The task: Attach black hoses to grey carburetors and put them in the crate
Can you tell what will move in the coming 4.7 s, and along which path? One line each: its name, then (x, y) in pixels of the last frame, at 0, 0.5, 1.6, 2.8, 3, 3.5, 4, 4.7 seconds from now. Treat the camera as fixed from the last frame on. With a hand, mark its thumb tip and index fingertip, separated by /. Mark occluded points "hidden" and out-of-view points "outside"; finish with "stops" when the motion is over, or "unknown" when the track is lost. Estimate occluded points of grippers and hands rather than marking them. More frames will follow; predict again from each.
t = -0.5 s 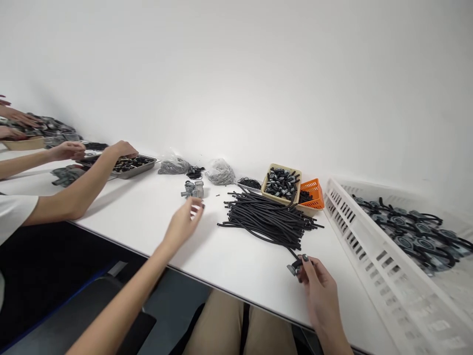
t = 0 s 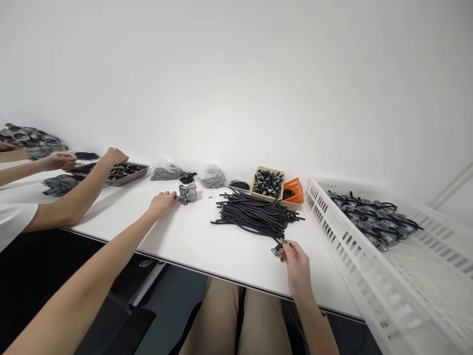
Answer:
grey metal carburetor: (188, 194) (219, 237) (259, 251) stops
carburetor cap with black rubber boot: (279, 248) (279, 246) (274, 237) stops
left hand: (180, 199)/(177, 199) (221, 228)/(216, 231) (267, 260)/(266, 236) (267, 261)/(264, 238) stops
right hand: (282, 240)/(281, 244) (284, 239)/(282, 243) (273, 238)/(264, 232) (273, 242)/(265, 236) (273, 241)/(264, 235) (274, 241)/(266, 240) (269, 243)/(268, 241) (272, 246)/(271, 244)

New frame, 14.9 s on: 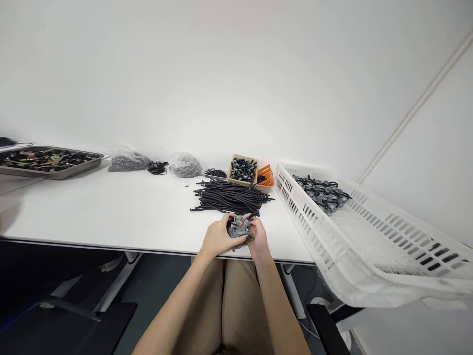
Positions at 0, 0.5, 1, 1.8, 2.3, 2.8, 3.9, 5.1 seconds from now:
grey metal carburetor: (239, 230) (238, 230) (239, 231) (239, 230) (222, 222) (228, 229) (216, 217) (223, 218)
carburetor cap with black rubber boot: (250, 218) (250, 218) (250, 218) (246, 214) (225, 203) (232, 206) hidden hidden
left hand: (245, 236)/(238, 220) (245, 235)/(239, 220) (245, 235)/(238, 219) (236, 221)/(237, 212) (218, 209)/(224, 208) (225, 216)/(231, 212) (213, 207)/(213, 205) (223, 210)/(217, 206)
right hand: (250, 222)/(245, 221) (249, 221)/(245, 221) (251, 221)/(246, 215) (245, 217)/(243, 213) (227, 197)/(226, 197) (228, 202)/(229, 200) (253, 215)/(251, 220) (233, 224)/(235, 228)

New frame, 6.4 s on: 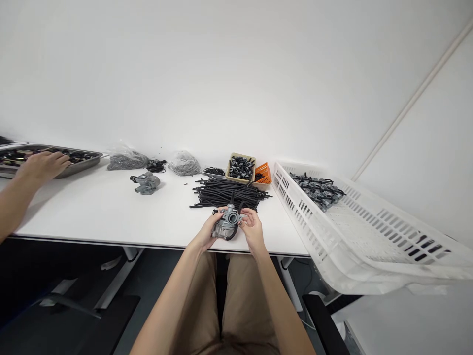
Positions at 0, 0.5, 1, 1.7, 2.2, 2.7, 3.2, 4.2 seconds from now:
grey metal carburetor: (227, 223) (225, 227) (226, 228) (217, 212) (220, 213) (223, 215) (223, 215) (344, 214)
carburetor cap with black rubber boot: (231, 203) (233, 206) (235, 208) hidden hidden hidden hidden (335, 190)
black rubber hose: (240, 209) (225, 208) (216, 209) (226, 214) (231, 217) (230, 215) (231, 216) (385, 197)
left hand: (212, 210)/(215, 207) (219, 210)/(226, 210) (222, 208)/(231, 213) (217, 207)/(208, 200) unknown
right hand: (236, 220)/(243, 211) (237, 228)/(236, 213) (237, 231)/(235, 206) (228, 226)/(228, 223) (233, 222)/(236, 220) (233, 223)/(235, 223) (234, 222)/(236, 219) (327, 227)/(378, 218)

